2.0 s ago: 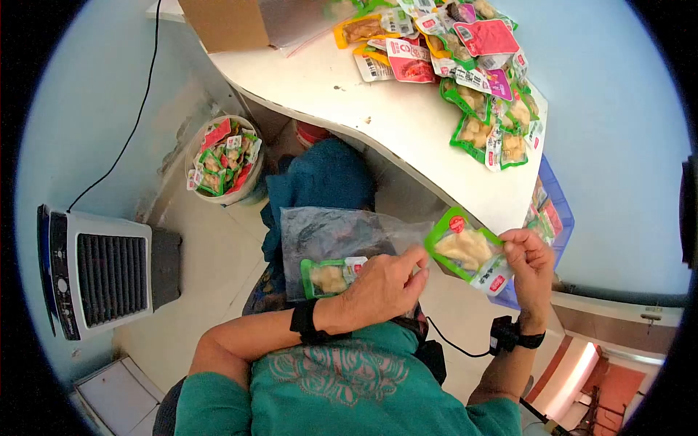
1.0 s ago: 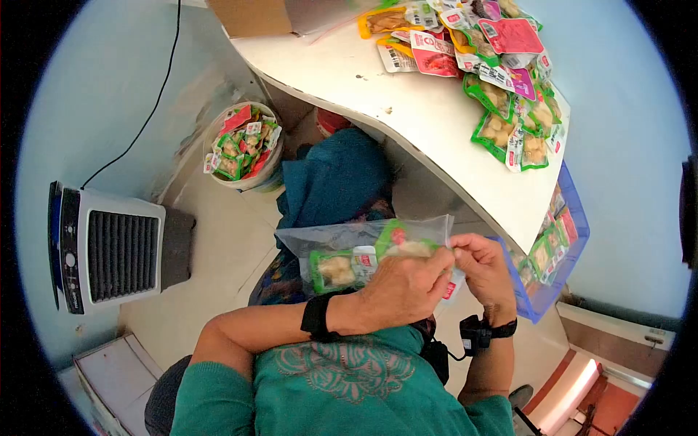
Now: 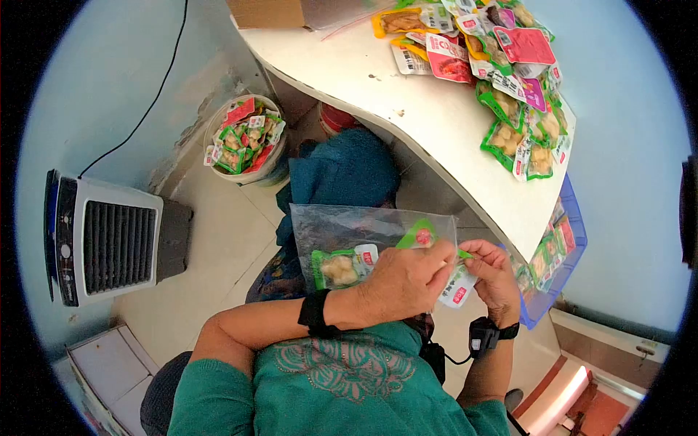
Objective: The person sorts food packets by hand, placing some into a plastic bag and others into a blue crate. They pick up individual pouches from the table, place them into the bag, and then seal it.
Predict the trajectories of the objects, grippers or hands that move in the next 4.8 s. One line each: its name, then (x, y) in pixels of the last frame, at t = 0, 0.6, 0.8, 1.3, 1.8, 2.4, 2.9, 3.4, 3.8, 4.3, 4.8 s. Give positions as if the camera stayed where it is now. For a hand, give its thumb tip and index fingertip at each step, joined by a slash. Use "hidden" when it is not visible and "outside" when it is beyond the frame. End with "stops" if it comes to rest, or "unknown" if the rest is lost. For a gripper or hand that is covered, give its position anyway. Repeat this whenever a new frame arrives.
clear zip plastic bag: (369, 240) (366, 234) (363, 232) (363, 235) (365, 253) (334, 244) outside (379, 99) (375, 96) (361, 91) (369, 71)
green snack pouch with pale chunks: (342, 268) (340, 266) (339, 266) (337, 266) (335, 270) hidden hidden (343, 72) (341, 75) (327, 63) (320, 61)
green snack pouch with pale slices: (434, 256) (455, 271) (455, 270) (458, 271) (402, 245) (357, 227) outside (410, 117) (423, 142) (418, 148) (382, 73)
left hand: (445, 269)/(447, 257) (442, 257)/(440, 248) (439, 251)/(436, 244) (442, 260)/(438, 250) (450, 272)/(447, 265) (441, 244)/(437, 241) (491, 57)/(501, 39) (416, 163)/(429, 140) (375, 171)/(388, 140) (390, 168)/(409, 130) (399, 170)/(421, 133)
right hand: (466, 261)/(458, 247) (478, 274)/(476, 257) (476, 280)/(476, 258) (476, 279)/(471, 254) (450, 269)/(439, 255) (415, 244)/(400, 233) (453, 57)/(435, 42) (429, 144)/(422, 130) (454, 160)/(450, 142) (456, 173)/(450, 151) (410, 82)/(416, 61)

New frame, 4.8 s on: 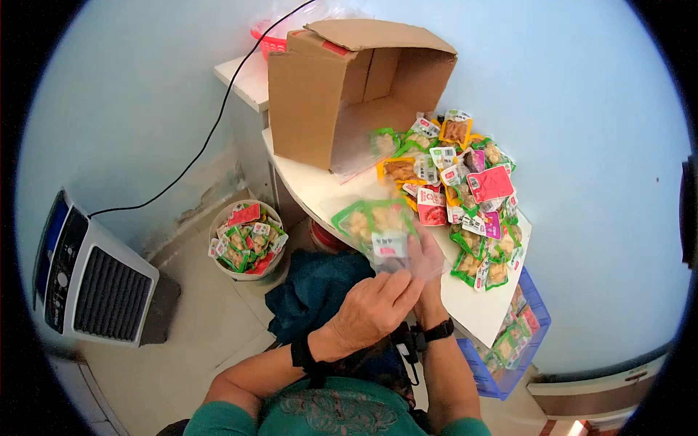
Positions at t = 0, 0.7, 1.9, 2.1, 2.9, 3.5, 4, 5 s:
clear zip plastic bag: (388, 238) (387, 233) (384, 238) (379, 236) (375, 230) (382, 235) (376, 234) (388, 235)
green snack pouch with pale chunks: (358, 226) (360, 223) (359, 224) (354, 220) (343, 205) (347, 207) (351, 208) (358, 210)
green snack pouch with pale slices: (388, 227) (385, 220) (385, 219) (382, 216) (373, 206) (378, 208) (382, 209) (387, 210)
red and white snack pouch: (432, 207) (432, 207) (432, 207) (432, 207) (432, 207) (432, 207) (431, 208) (442, 313)
left hand: (401, 299)/(417, 280) (400, 294)/(416, 276) (403, 302)/(416, 285) (402, 303)/(415, 285) (394, 291)/(407, 278) (396, 286)/(402, 276) (392, 291)/(397, 280) (396, 284)/(402, 278)
right hand: (408, 237)/(411, 218) (394, 259)/(400, 241) (391, 282)/(385, 260) (388, 273)/(379, 250) (369, 276)/(361, 243) (448, 262)/(440, 255) (436, 219)/(428, 215) (474, 317)/(473, 304)

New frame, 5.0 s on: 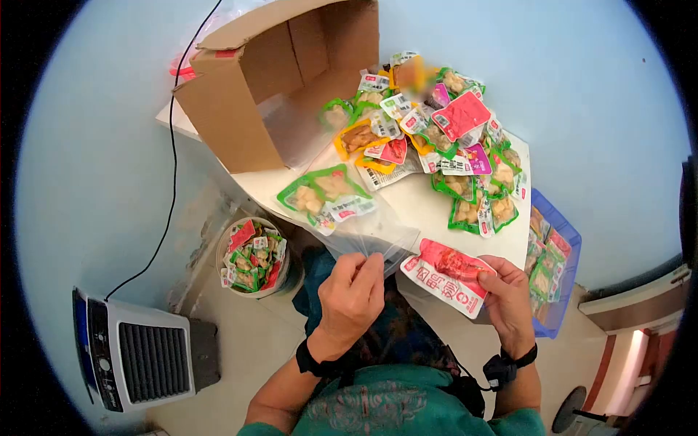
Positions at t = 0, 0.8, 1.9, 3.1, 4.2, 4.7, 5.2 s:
clear zip plastic bag: (349, 216) (341, 216) (353, 208) (345, 210) (336, 210) (349, 209) (354, 212)
green snack pouch with pale chunks: (306, 202) (298, 201) hidden (291, 207) hidden hidden hidden
green snack pouch with pale slices: (338, 190) (327, 185) (340, 173) (342, 177) (328, 182) (339, 178) (342, 177)
red and white snack pouch: (448, 276) (361, 230) (317, 200) (323, 199) (315, 215) stops
left hand: (378, 264)/(379, 257) (383, 265)/(383, 254) (382, 259)/(385, 250) (385, 259)/(387, 250) (380, 256)/(381, 246) stops
right hand: (483, 273)/(479, 257) (400, 254)/(394, 229) (338, 211)/(340, 217) (356, 228)/(347, 220) (347, 232)/(351, 236) (353, 228)/(344, 232) (492, 225)/(505, 224)

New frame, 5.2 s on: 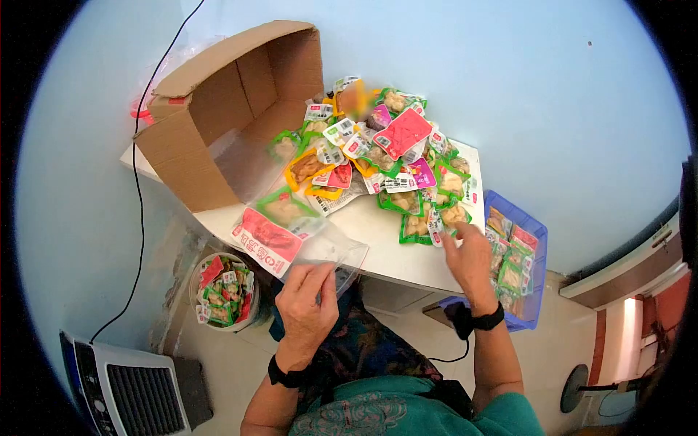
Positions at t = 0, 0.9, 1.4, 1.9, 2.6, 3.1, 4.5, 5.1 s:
clear zip plastic bag: (302, 240) (304, 237) (304, 235) (297, 236) (282, 238) (274, 235) (294, 240) (299, 245)
green snack pouch with pale slices: (287, 209) (287, 207) (289, 208) (283, 209) (269, 212) (253, 209) hidden hidden
red and white snack pouch: (267, 241) (268, 239) (269, 239) (266, 239) (255, 242) (246, 243) (261, 238) (265, 239)
green snack pouch with pale chunks: (454, 217) (460, 241) (458, 241) (458, 243) (343, 275) (289, 226) (277, 208) (285, 208)
left hand: (329, 275)/(329, 266) (330, 274)/(329, 264) (331, 273)/(331, 263) (331, 274)/(330, 265) (329, 271)/(328, 260) (325, 269)/(321, 256) (309, 300)/(303, 281) (301, 292)/(303, 269)
right hand: (442, 233)/(456, 230) (473, 244)/(466, 217) (458, 250)/(478, 248) (471, 251)/(476, 246) (360, 268)/(350, 260) (316, 240)/(305, 229) (383, 246)/(379, 239) (367, 238)/(361, 228)

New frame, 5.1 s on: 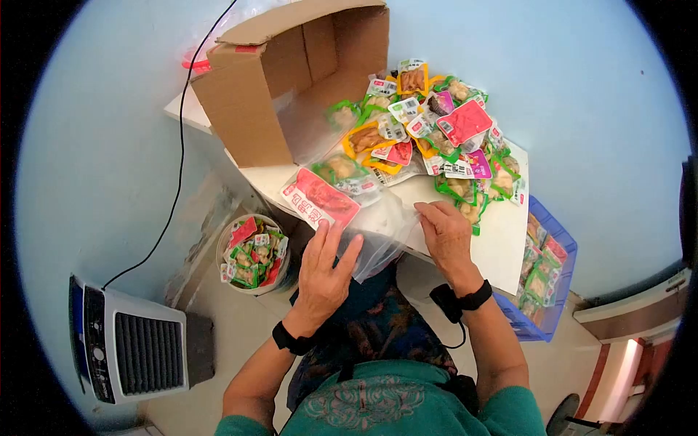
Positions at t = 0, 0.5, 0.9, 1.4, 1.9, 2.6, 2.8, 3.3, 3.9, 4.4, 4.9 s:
clear zip plastic bag: (354, 213) (359, 221) (391, 323) (405, 327) (399, 352) (418, 384) (423, 383) (425, 391) (397, 385) (412, 395) (421, 394)
red and white snack pouch: (321, 202) (326, 255) (360, 324) (381, 333) (372, 357) hidden hidden hidden (369, 385) hidden hidden
left hand: (347, 261)/(357, 237) (300, 208)/(321, 191) (341, 311)/(358, 312) (340, 312)/(342, 307) (335, 333)/(338, 325) (410, 375)/(403, 369) (409, 372)/(404, 371) (412, 377)/(408, 377) (357, 372)/(347, 367) (405, 392)/(403, 380) (406, 392)/(402, 390)
right hand: (423, 217)/(419, 206) (455, 192)/(451, 183) (455, 292)/(449, 295) (470, 301)/(464, 299) (472, 330)/(467, 329) (464, 362)/(458, 359) (458, 362)/(457, 357) (436, 381)/(439, 368) (442, 365)/(441, 363) (428, 376)/(428, 373) (455, 379)/(456, 376)

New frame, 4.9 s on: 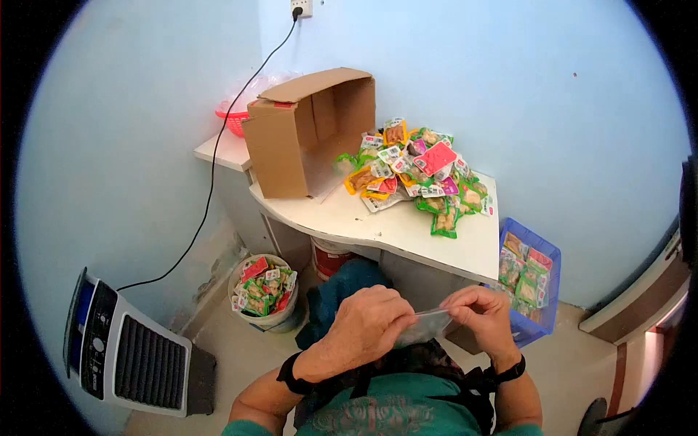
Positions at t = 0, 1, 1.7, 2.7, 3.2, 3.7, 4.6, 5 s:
clear zip plastic bag: (423, 326) (406, 321) (404, 339) (485, 320) (536, 294) (508, 281) (532, 256) (524, 239)
red and white snack pouch: hidden (387, 338) (390, 343) (464, 311) (530, 283) hidden hidden hidden
green snack pouch with pale chunks: hidden hidden hidden (501, 324) (542, 302) hidden hidden hidden
left hand: (410, 321)/(406, 318) (414, 299)/(408, 302) (410, 320)/(410, 317) (417, 300)/(415, 305) (397, 285)/(396, 283) (398, 281)/(397, 279) (395, 277)/(394, 276) (388, 280)/(389, 278)
right hand: (449, 312)/(449, 309) (423, 353)/(416, 339) (427, 357)/(420, 324) (510, 317)/(504, 306) (548, 296)/(544, 294) (512, 283)/(507, 283) (535, 259)/(530, 258) (524, 243)/(518, 244)

